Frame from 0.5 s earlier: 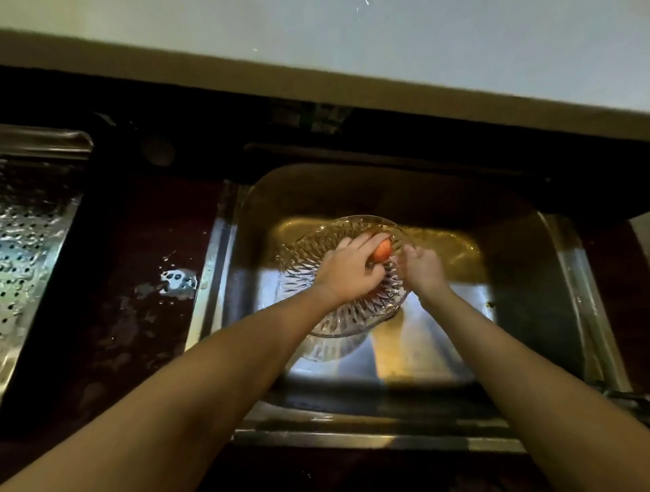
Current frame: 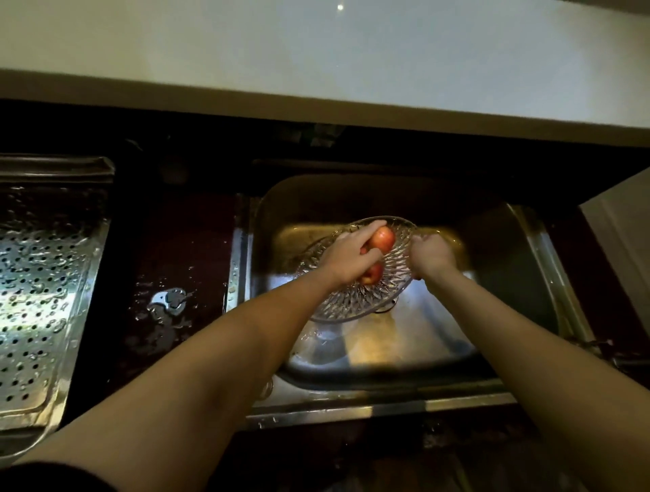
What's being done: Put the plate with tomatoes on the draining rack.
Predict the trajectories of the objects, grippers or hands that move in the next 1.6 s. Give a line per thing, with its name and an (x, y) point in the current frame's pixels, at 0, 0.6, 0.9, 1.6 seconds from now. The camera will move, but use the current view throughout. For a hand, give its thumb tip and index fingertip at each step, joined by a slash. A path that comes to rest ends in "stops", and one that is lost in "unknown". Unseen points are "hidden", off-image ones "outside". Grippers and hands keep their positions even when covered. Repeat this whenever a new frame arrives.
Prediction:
clear patterned glass plate: (357, 270) (359, 280) (293, 278) outside
red tomatoes: (377, 250) (384, 262) (328, 261) outside
left hand: (378, 251)/(381, 220) (388, 269)/(389, 230) (329, 269)/(334, 220) outside
right hand: (414, 236)/(411, 250) (428, 255)/(414, 271) (378, 257)/(370, 280) (46, 285)/(59, 282)

